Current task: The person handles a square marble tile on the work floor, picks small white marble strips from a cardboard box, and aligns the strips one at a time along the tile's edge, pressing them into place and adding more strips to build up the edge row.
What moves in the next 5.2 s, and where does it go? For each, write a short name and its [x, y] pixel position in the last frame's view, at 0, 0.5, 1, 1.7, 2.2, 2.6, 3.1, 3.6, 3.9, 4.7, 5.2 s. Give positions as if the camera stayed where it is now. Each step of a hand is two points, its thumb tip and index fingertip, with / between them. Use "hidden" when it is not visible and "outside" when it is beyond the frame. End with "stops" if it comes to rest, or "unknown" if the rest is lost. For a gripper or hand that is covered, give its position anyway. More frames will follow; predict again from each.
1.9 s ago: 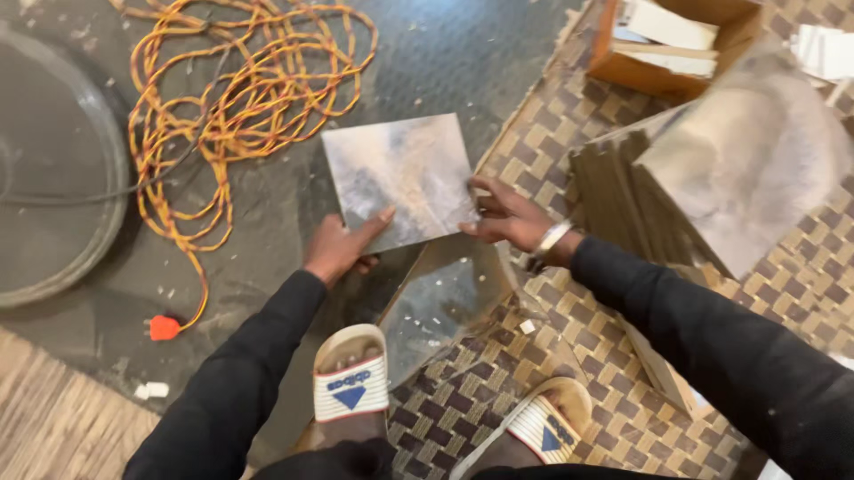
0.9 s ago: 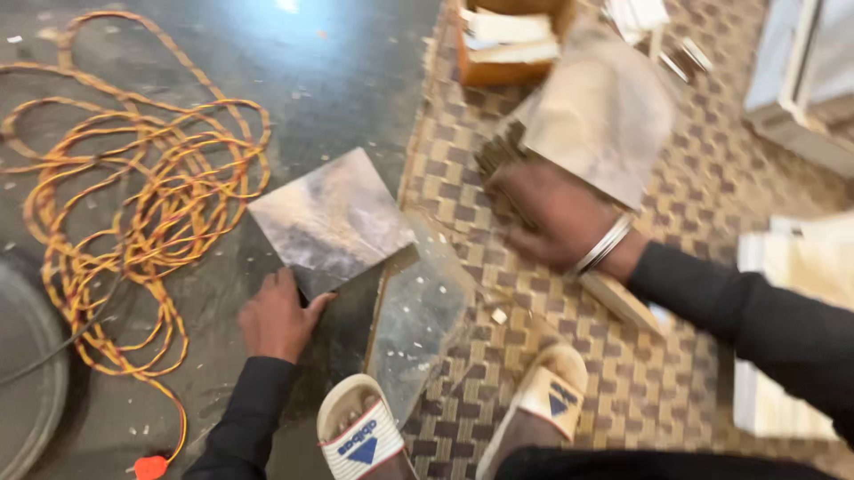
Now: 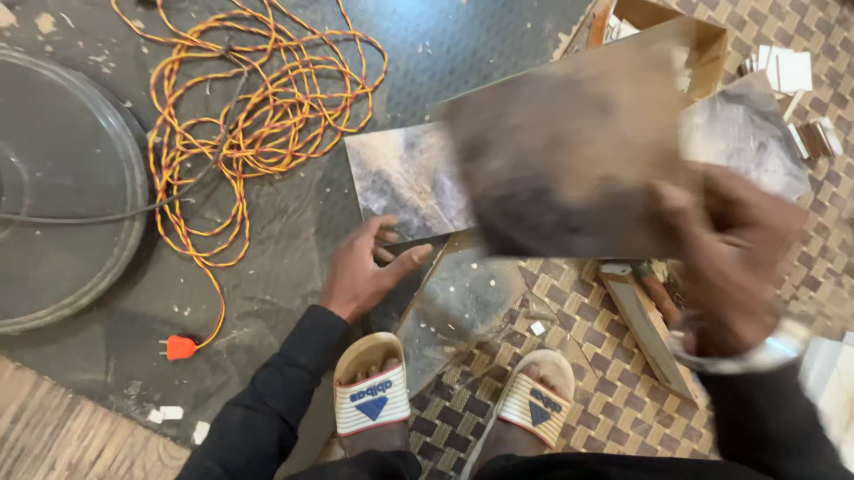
square marble tile: [571, 153] [414, 183] [414, 180] [417, 179] hidden hidden hidden hidden hidden hidden hidden
square marble tile: [741, 140] [741, 140] [741, 140] [698, 172] [449, 168] [420, 171] [418, 177] [420, 177] [420, 177] hidden hidden
square marble tile: hidden hidden hidden hidden [715, 168] [715, 168] [715, 168] [702, 169] [630, 179] [423, 172] [427, 172]
left hand: [422, 254]/[395, 225] [407, 262]/[340, 199] [378, 250]/[358, 230] [391, 252]/[371, 223] [392, 255]/[385, 215] [392, 261]/[350, 211] [369, 254]/[353, 217] [399, 262]/[349, 213] [414, 258]/[363, 205] [371, 253]/[349, 205] [368, 254]/[355, 213]
right hand: [673, 195]/[667, 190] [471, 209]/[486, 176] [465, 233]/[481, 187] [640, 261]/[681, 218] [535, 182]/[524, 202] [474, 243]/[491, 204] [476, 237]/[485, 218] [647, 230]/[686, 193] [672, 252]/[684, 231] [470, 246]/[489, 204] [482, 236]/[490, 218]

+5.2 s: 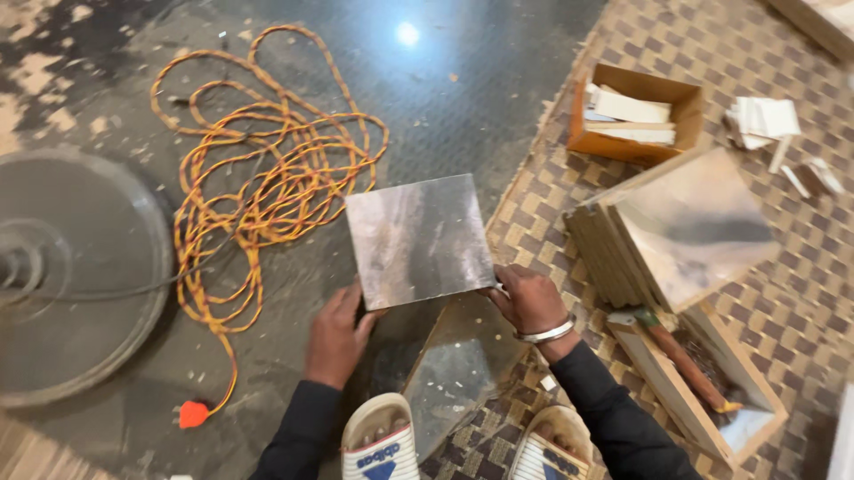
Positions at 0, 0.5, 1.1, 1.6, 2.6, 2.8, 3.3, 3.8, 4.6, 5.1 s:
square marble tile: [695, 228] [693, 227] [492, 259] [420, 240] [420, 240] [420, 240] [420, 240] hidden hidden hidden
square marble tile: hidden hidden [677, 229] [677, 229] [668, 234] [665, 250] [447, 276] [422, 243] stops
left hand: [375, 315]/[362, 276] [380, 313]/[324, 248] [433, 354]/[407, 270] [406, 317]/[347, 256] [403, 325]/[326, 252] [412, 333]/[363, 269] [394, 302]/[395, 272] [401, 319]/[349, 268] [399, 329]/[350, 282] [396, 324]/[386, 294]
right hand: [485, 292]/[492, 273] [621, 289]/[656, 250] [600, 245]/[590, 234] [481, 291]/[508, 245] [628, 298]/[649, 271] [716, 302]/[732, 295] [545, 287]/[541, 285] [476, 308]/[498, 263] [632, 297]/[649, 270] [625, 283]/[650, 256]

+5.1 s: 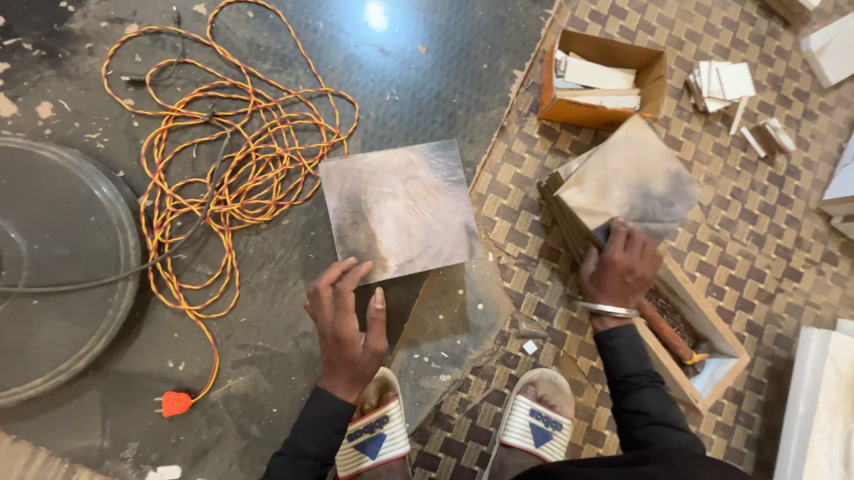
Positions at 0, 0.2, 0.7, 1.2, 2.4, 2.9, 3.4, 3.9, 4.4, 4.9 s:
square marble tile: [627, 184] [611, 187] [592, 191] [414, 207] [400, 208] [400, 208] hidden hidden hidden hidden
square marble tile: hidden hidden hidden [626, 192] [622, 190] [604, 188] [421, 202] [403, 205] [396, 206] [396, 206]
left hand: [379, 296]/[367, 266] [396, 300]/[383, 273] [414, 311]/[366, 255] [373, 267]/[336, 232] [339, 286]/[297, 249] [396, 313]/[355, 255] [394, 299]/[325, 233] [359, 287]/[327, 247] [355, 296]/[318, 259] [360, 298]/[336, 268]
right hand: [599, 247]/[621, 219] [585, 252]/[599, 232] [683, 204]/[666, 218] [474, 237]/[494, 195] [570, 251]/[605, 209] [702, 216]/[688, 219] [495, 229]/[510, 187] [458, 266]/[482, 215] [481, 267]/[521, 200] [576, 241]/[590, 211]

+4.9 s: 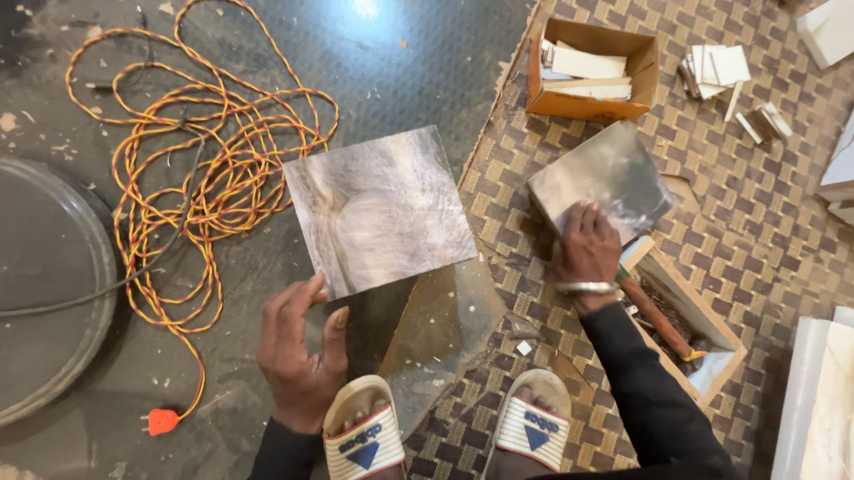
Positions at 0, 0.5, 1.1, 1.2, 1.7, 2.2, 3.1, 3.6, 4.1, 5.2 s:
square marble tile: [600, 189] [562, 172] [364, 213] [372, 213] [384, 212] [384, 212] [384, 212] [384, 212] hidden hidden
square marble tile: hidden hidden [598, 190] [598, 190] [598, 190] [598, 193] [465, 201] [381, 238] [375, 212] [367, 213]
left hand: [345, 308]/[318, 279] [400, 321]/[319, 244] [365, 304]/[281, 240] [363, 303]/[290, 234] [363, 317]/[280, 252] [371, 327]/[344, 304] [399, 322]/[290, 241] [383, 317]/[297, 241] [365, 296]/[293, 241] [345, 325]/[333, 303]
right hand: [570, 236]/[583, 204] [646, 220]/[655, 250] [452, 266]/[471, 218] [456, 265]/[474, 226] [547, 224]/[600, 190] [544, 254]/[578, 215] [542, 211]/[550, 173] [447, 314]/[479, 207] [446, 277]/[468, 204] [530, 245]/[568, 209]

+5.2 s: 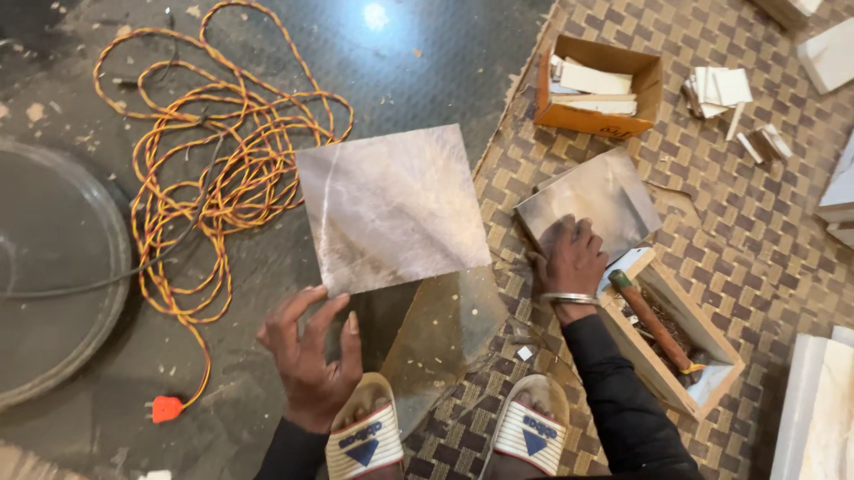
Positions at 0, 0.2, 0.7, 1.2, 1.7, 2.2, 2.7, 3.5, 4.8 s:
square marble tile: [584, 213] [589, 211] [518, 186] [393, 222] [389, 209] stops
square marble tile: hidden hidden hidden [598, 205] [598, 205] [598, 205] [598, 200] [583, 223] [405, 255]
left hand: [352, 323]/[342, 300] [348, 323]/[337, 299] [370, 329]/[294, 242] [377, 313]/[303, 247] [347, 304]/[299, 239] [344, 307]/[300, 260] [339, 304]/[300, 267] [357, 364]/[251, 306] [360, 278]/[341, 224]
right hand: [533, 255]/[572, 221] [551, 225]/[565, 207] [615, 193]/[602, 209] [456, 292]/[480, 216] [468, 286]/[486, 228] [545, 234]/[584, 207] [546, 237]/[588, 181] [596, 203]/[633, 209] [471, 290]/[543, 187]

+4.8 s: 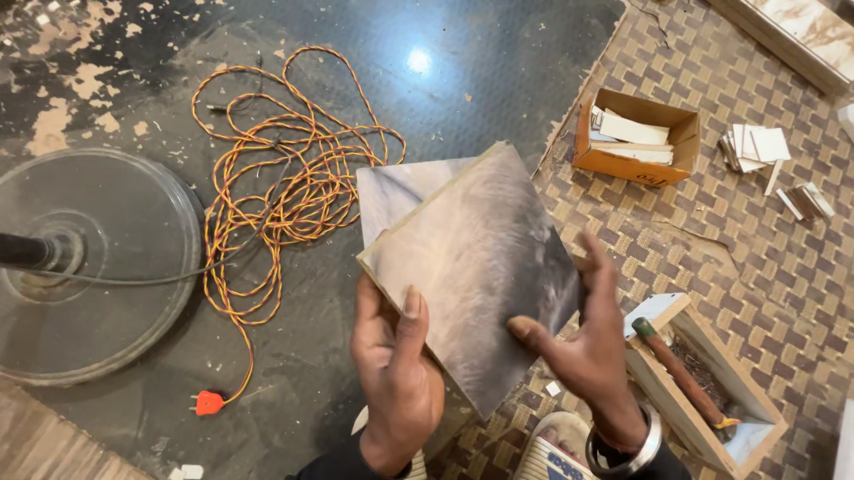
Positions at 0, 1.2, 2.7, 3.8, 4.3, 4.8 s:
square marble tile: [470, 273] [444, 239] [353, 233] stops
orange cardboard box: [635, 139] [635, 139] [631, 147] [609, 234] stops
bunch of white marble strips: [630, 137] [630, 137] [630, 137] [628, 229] stops
left hand: [415, 296]/[398, 247] [398, 323]/[360, 275] [553, 205]/[560, 155] [556, 210]/[549, 217] [562, 217]/[558, 218] [562, 217]/[556, 222]
right hand: [510, 318]/[582, 229] [502, 323]/[527, 243] [599, 156]/[610, 117] [583, 272]/[588, 249] [584, 273]/[590, 252] [578, 279]/[586, 255]

